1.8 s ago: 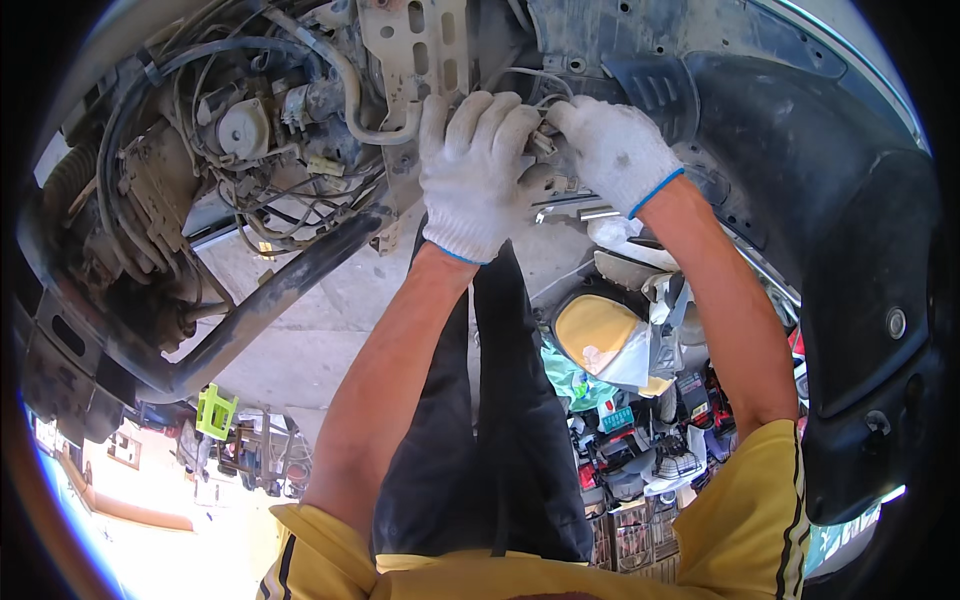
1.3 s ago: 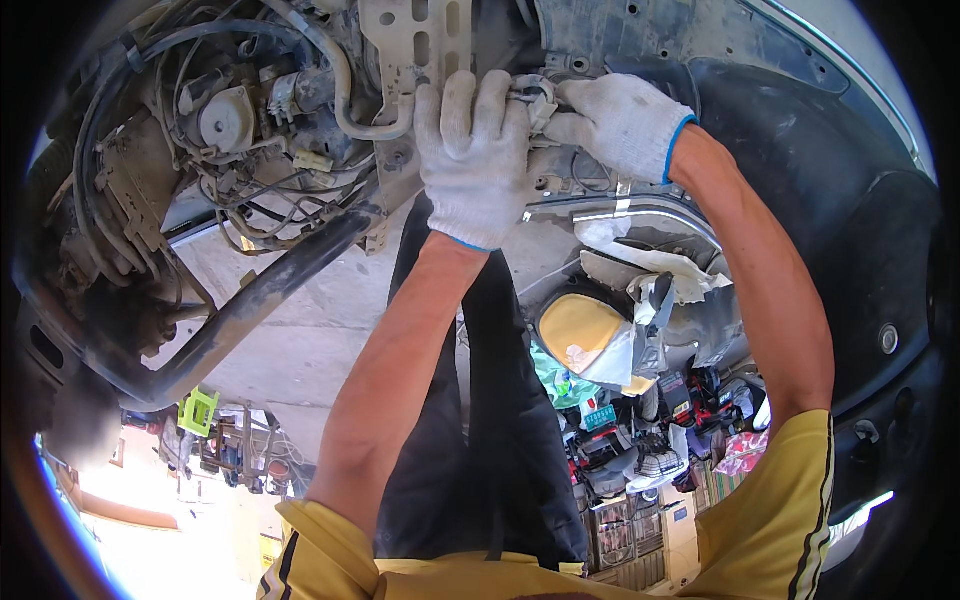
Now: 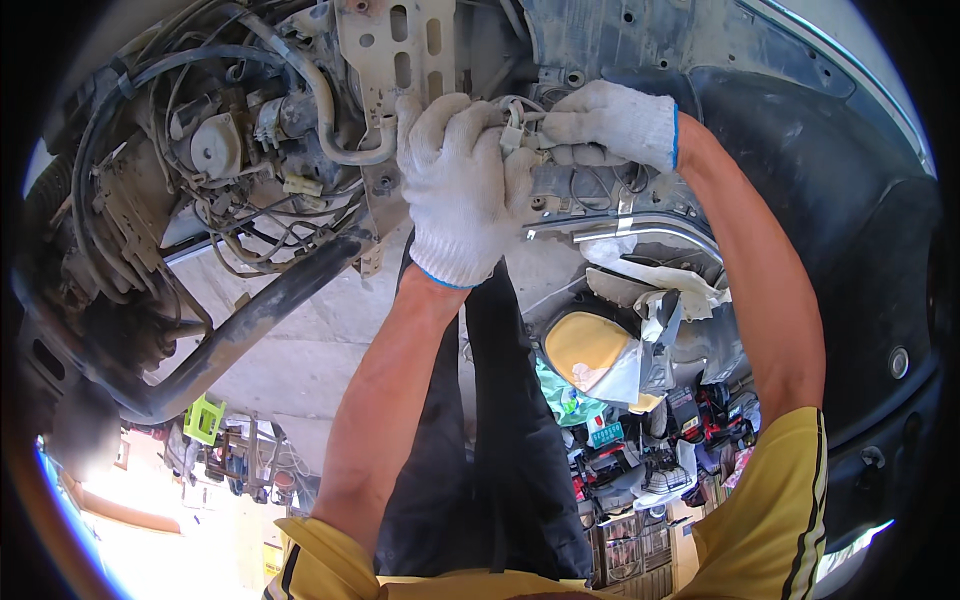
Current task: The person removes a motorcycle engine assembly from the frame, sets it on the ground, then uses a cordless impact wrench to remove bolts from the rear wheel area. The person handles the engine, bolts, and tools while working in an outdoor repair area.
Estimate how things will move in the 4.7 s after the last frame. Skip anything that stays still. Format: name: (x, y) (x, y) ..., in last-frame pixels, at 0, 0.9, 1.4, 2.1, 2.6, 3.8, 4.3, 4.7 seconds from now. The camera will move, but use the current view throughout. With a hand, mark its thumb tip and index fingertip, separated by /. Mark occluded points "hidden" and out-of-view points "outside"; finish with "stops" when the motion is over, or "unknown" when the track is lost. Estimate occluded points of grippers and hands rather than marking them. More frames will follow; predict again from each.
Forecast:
dusty wiring harness with plastic connectors: (516, 130) (527, 154) (531, 163) (528, 168) (534, 172) (533, 181) (533, 178) (521, 153)
left hand: (519, 153)/(502, 133) (526, 171)/(516, 153) (524, 180)/(514, 167) (522, 178)/(517, 164) (516, 192)/(520, 174) (517, 202)/(526, 181) (508, 217)/(521, 182) (523, 226)/(526, 185)
right hand: (539, 129)/(561, 156) (547, 171)/(555, 191) (547, 191)/(544, 187) (551, 192)/(553, 195) (548, 218)/(550, 205) (546, 221)/(550, 205) (610, 156)/(595, 141) (582, 148)/(566, 146)

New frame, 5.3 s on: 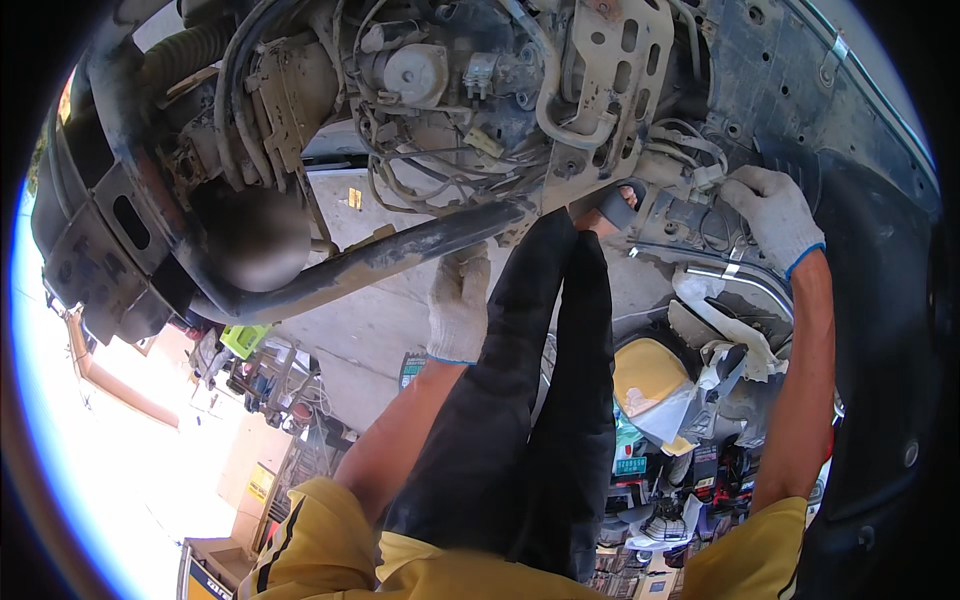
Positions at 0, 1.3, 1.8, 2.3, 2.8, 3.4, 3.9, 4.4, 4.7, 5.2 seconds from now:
dusty wiring harness with plastic connectors: (687, 156) (718, 171) (708, 149) (692, 150) (708, 146) (699, 169) (695, 118) (674, 138) (696, 178) (714, 170)
left hand: (482, 261)/(483, 248) (474, 228)/(477, 213) (470, 212)/(473, 201) (487, 244)/(488, 242) (689, 164)/(701, 143) (644, 179)/(664, 153) (683, 129)/(700, 110) (566, 298)/(590, 292) (513, 301)/(526, 290) (666, 237)/(699, 183)
right hand: (731, 184)/(730, 181) (746, 174)/(741, 163) (754, 146)/(748, 134) (739, 177)/(731, 167) (718, 163)/(709, 139) (736, 187)/(738, 162) (645, 132)/(651, 123) (715, 129)/(689, 125) (732, 208)/(709, 202) (734, 196)/(720, 179)

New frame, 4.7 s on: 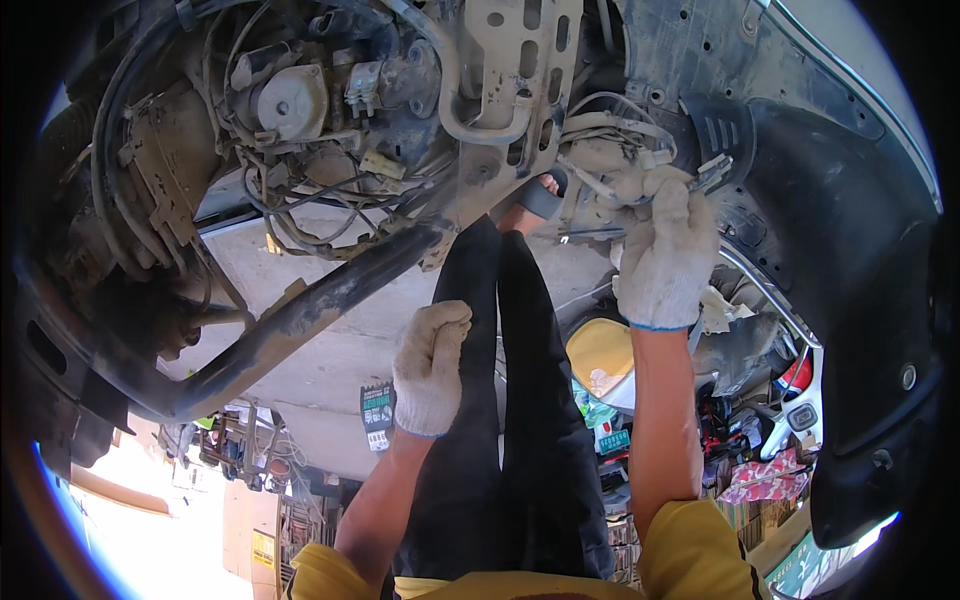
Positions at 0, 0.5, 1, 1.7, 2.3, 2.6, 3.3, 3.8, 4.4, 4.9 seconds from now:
dusty wiring harness with plastic connectors: (627, 156) (646, 144) (632, 126) (633, 123) (646, 120) (642, 104) hidden hidden (640, 104) (640, 105)
rusty metal scissors: hidden hidden (654, 182) (668, 206) (630, 154) stops
left hand: (452, 326)/(463, 311) (605, 227)/(633, 161) (627, 73)/(619, 65) (639, 74)/(640, 63) (638, 65)/(637, 63) (637, 64)/(633, 61) (656, 77)/(658, 61) stops
right hand: (673, 180)/(645, 179) (673, 168)/(654, 151) (648, 214)/(674, 181) (661, 250)/(676, 226) (662, 182)/(670, 140) (663, 172)/(676, 140) (637, 157)/(644, 151) (634, 155)/(638, 151) (664, 171)/(677, 166) (629, 152)/(635, 146)

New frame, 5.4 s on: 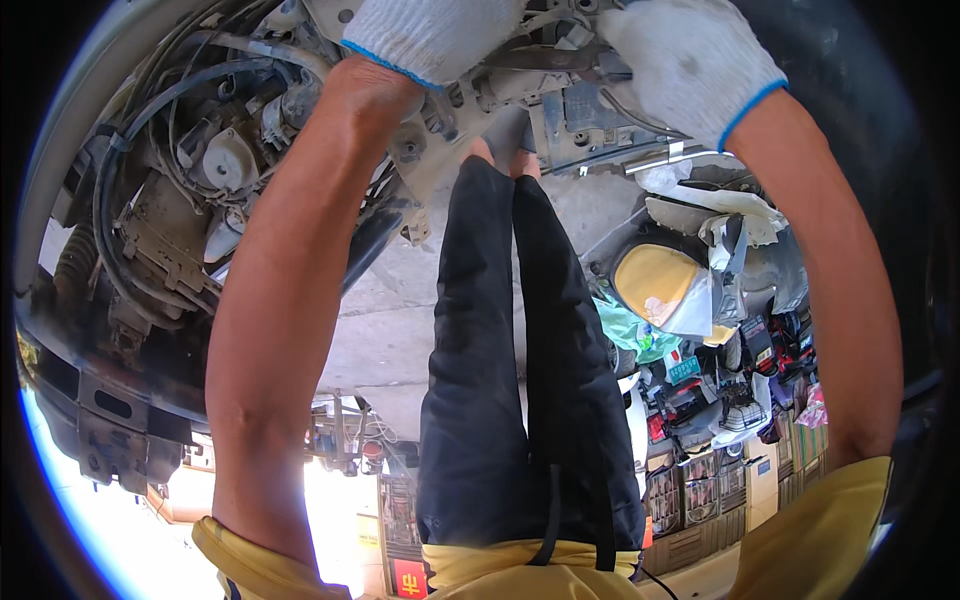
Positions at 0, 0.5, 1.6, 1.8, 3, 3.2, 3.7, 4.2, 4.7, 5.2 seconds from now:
dusty wiring harness with plastic connectors: (562, 21) outside (539, 41) (539, 37) (334, 194) (334, 206) (325, 209) (300, 203) (313, 191) (316, 204)
rusty metal scissors: (578, 61) (679, 64) hidden hidden hidden hidden (636, 65) stops
left hand: outside (568, 38)/(554, 11) (325, 245)/(337, 206) (285, 249)/(313, 202) (291, 282)/(300, 247) (316, 274)/(321, 241) (310, 213)/(315, 195) (300, 215)/(310, 179) (299, 205)/(303, 185) (287, 268)/(296, 245)
right hand: (630, 79)/(639, 51) (686, 90)/(699, 78) (571, 37)/(574, 7) (561, 28)/(554, 2) (529, 41)/(525, 21) (505, 81)/(506, 64) (342, 222)/(339, 204) (296, 236)/(347, 197) (315, 211)/(345, 189) (334, 199)/(350, 184)

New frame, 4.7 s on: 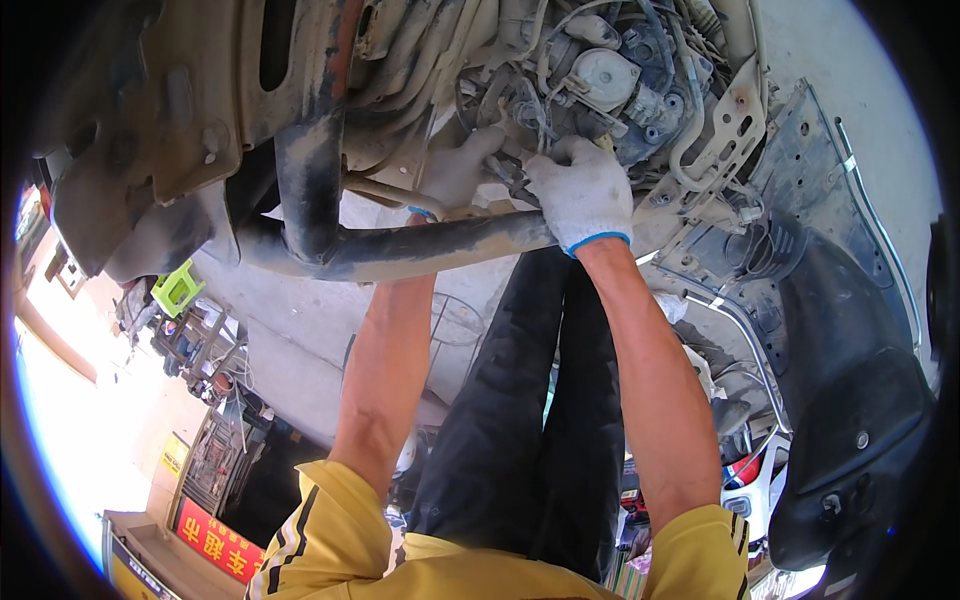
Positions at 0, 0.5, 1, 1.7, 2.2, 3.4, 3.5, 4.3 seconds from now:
dusty wiring harness with plastic connectors: (522, 138) (516, 151) (533, 142) (530, 146) (530, 153) (513, 144) (510, 144) (512, 156)
left hand: (492, 134)/(496, 122) (416, 168)/(437, 158) (416, 197)/(436, 168) (381, 201)/(393, 179) (412, 222)/(417, 208) (426, 224)/(432, 213) (426, 207)/(438, 196) (475, 118)/(508, 103)
right hand: (536, 158)/(549, 162) (551, 164)/(559, 164) (560, 168)/(576, 163) (566, 175)/(573, 166) (561, 184)/(573, 171) (546, 156)/(561, 143) (534, 155)/(552, 140) (532, 178)/(545, 155)

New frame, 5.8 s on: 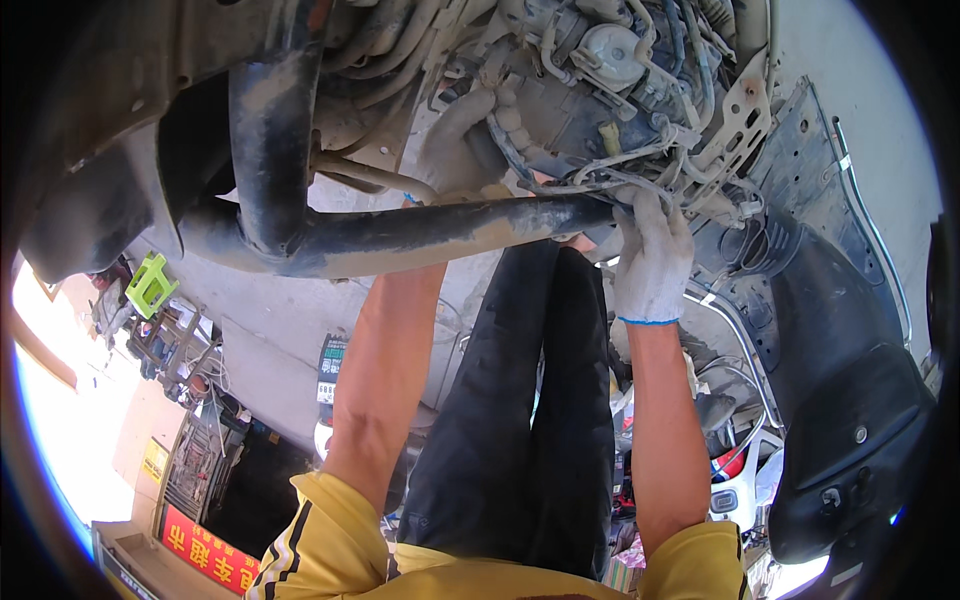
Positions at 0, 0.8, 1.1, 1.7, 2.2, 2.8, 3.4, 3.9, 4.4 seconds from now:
dusty wiring harness with plastic connectors: (578, 172) (558, 160) (571, 161) (598, 135) (621, 112) stops
left hand: (478, 91)/(505, 95) (454, 74)/(476, 67) (408, 101)/(413, 79) (502, 118)/(527, 105) (379, 54)/(379, 42) (455, 226)/(462, 220) (569, 177)/(619, 161) (570, 165)/(614, 146) (570, 169)/(616, 150)
right hand: (640, 202)/(628, 191) (628, 165)/(629, 155) (620, 164)/(637, 154) (658, 170)/(651, 164) (656, 171)/(653, 162) (446, 278)/(439, 275) (408, 271)/(391, 278) (420, 275)/(401, 280) (414, 269)/(395, 268)

